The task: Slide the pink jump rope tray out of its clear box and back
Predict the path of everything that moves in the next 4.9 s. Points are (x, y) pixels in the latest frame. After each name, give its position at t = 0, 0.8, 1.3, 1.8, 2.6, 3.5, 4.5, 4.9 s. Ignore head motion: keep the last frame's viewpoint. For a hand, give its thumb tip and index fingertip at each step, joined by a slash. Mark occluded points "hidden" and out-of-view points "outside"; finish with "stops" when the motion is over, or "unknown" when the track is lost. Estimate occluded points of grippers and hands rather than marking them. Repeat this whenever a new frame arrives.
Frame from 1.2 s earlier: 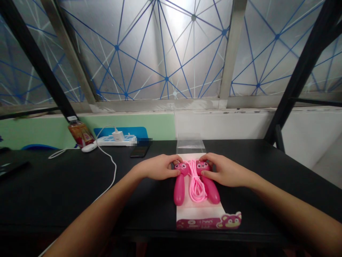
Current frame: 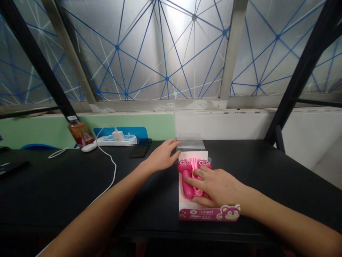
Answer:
pink jump rope on cardboard tray: (196, 180) (194, 183) (195, 176) (192, 171) (193, 162) (190, 156) stops
clear plastic box: (190, 143) (190, 148) (189, 147) (190, 150) (192, 152) (190, 155) stops
left hand: (181, 153)/(183, 145) (177, 156)/(181, 152) (177, 157)/(181, 153) (175, 158)/(181, 153) (179, 159)/(187, 155) (183, 175)/(185, 157) (178, 164)/(183, 159) (179, 164)/(183, 159)
right hand: (194, 200)/(185, 179) (193, 205)/(184, 185) (193, 196)/(185, 180) (191, 186)/(184, 172) (192, 214)/(184, 193) (204, 167)/(201, 154) (206, 167)/(201, 161) (202, 181)/(199, 173)

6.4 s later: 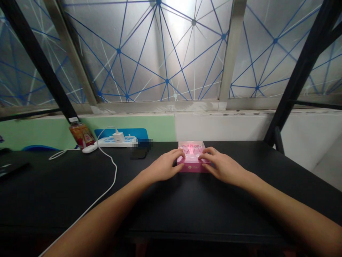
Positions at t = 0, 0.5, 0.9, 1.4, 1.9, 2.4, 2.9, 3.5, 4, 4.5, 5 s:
pink jump rope on cardboard tray: (191, 155) (192, 156) (192, 156) (193, 155) (193, 156) (195, 158) (197, 181) (198, 185) (198, 185) (198, 184) (198, 182)
clear plastic box: (191, 156) (193, 157) (193, 157) (193, 156) (194, 156) (196, 152) (192, 147) stops
left hand: (183, 165)/(188, 158) (184, 165)/(188, 161) (178, 166)/(188, 160) (185, 161)/(189, 158) (185, 160)/(189, 159) (186, 161)/(189, 156) (184, 151)/(184, 147) (187, 173)/(185, 168) (186, 174)/(185, 167) (185, 172)/(187, 168) (189, 169)/(190, 161)
right hand: (205, 165)/(199, 160) (208, 166)/(199, 162) (209, 167)/(200, 162) (207, 162)/(204, 163) (207, 162)/(204, 162) (206, 192)/(194, 190) (223, 246)/(195, 233) (204, 173)/(203, 167) (205, 174)/(202, 164) (204, 172)/(201, 165) (193, 198)/(185, 179)

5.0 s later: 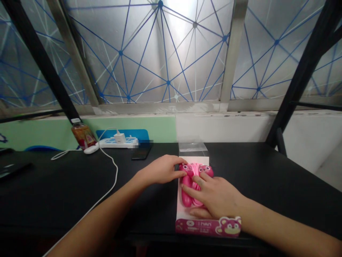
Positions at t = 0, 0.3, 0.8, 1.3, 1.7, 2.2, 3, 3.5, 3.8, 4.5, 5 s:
pink jump rope on cardboard tray: (196, 188) (198, 182) (195, 188) (194, 176) (194, 169) (194, 164) (192, 162) stops
clear plastic box: (192, 148) (192, 148) (190, 150) (192, 154) (192, 157) (194, 156) (192, 160) (190, 160) (190, 161) (190, 160) (192, 162)
left hand: (187, 174)/(188, 166) (184, 158)/(185, 152) (180, 160)/(180, 157) (178, 164)/(183, 160) (180, 167)/(185, 164) (181, 166)/(186, 164) (183, 181)/(185, 163) (179, 168)/(183, 165) (177, 169)/(183, 165) (178, 168)/(182, 164) (182, 169)/(183, 167)
right hand: (190, 207)/(182, 185) (195, 200)/(187, 180) (194, 211)/(185, 191) (193, 193)/(187, 176) (191, 182)/(189, 166) (194, 214)/(188, 196) (203, 178)/(199, 158) (207, 172)/(204, 165) (209, 173)/(203, 166) (202, 182)/(200, 176) (206, 173)/(202, 172)

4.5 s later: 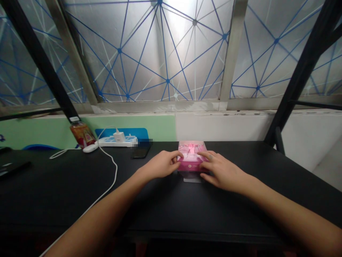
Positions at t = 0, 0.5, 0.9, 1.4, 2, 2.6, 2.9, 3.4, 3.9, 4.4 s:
pink jump rope on cardboard tray: (192, 155) (194, 156) (193, 156) (193, 155) (192, 156) (193, 156) (193, 160) (194, 173) (197, 181) (198, 182)
clear plastic box: (192, 156) (194, 157) (193, 157) (193, 157) (192, 157) (193, 156) (193, 153) (190, 148) (192, 145) (192, 145)
left hand: (181, 164)/(184, 160) (184, 164)/(185, 162) (185, 167)/(188, 160) (185, 165)/(188, 162) (178, 166)/(188, 160) (184, 163)/(189, 160) (184, 162)/(188, 159) (184, 153)/(184, 150) (182, 153)/(182, 149) (186, 170)/(184, 166)
right hand: (203, 177)/(201, 171) (207, 168)/(203, 167) (207, 166)/(201, 160) (208, 166)/(201, 162) (211, 168)/(200, 162) (207, 165)/(203, 161) (204, 191)/(194, 180) (215, 229)/(198, 225) (207, 171)/(204, 173) (204, 171)/(204, 165)

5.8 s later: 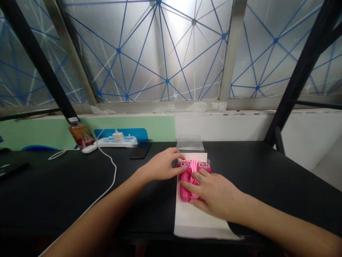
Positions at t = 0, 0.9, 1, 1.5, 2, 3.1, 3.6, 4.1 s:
pink jump rope on cardboard tray: (195, 184) (195, 187) (196, 186) (193, 167) (194, 167) (191, 158) stops
clear plastic box: (190, 145) (188, 150) (188, 150) (191, 153) (193, 154) (191, 159) stops
left hand: (186, 169)/(186, 161) (177, 160)/(181, 153) (178, 160)/(181, 154) (178, 166)/(186, 162) (178, 165)/(186, 162) (182, 169)/(185, 162) (177, 169)/(184, 162) (178, 167)/(184, 163)
right hand: (192, 202)/(182, 183) (195, 214)/(186, 192) (194, 210)/(186, 189) (189, 179)/(188, 159) (196, 223)/(188, 203) (206, 169)/(203, 158) (209, 173)/(204, 164) (202, 181)/(199, 176)

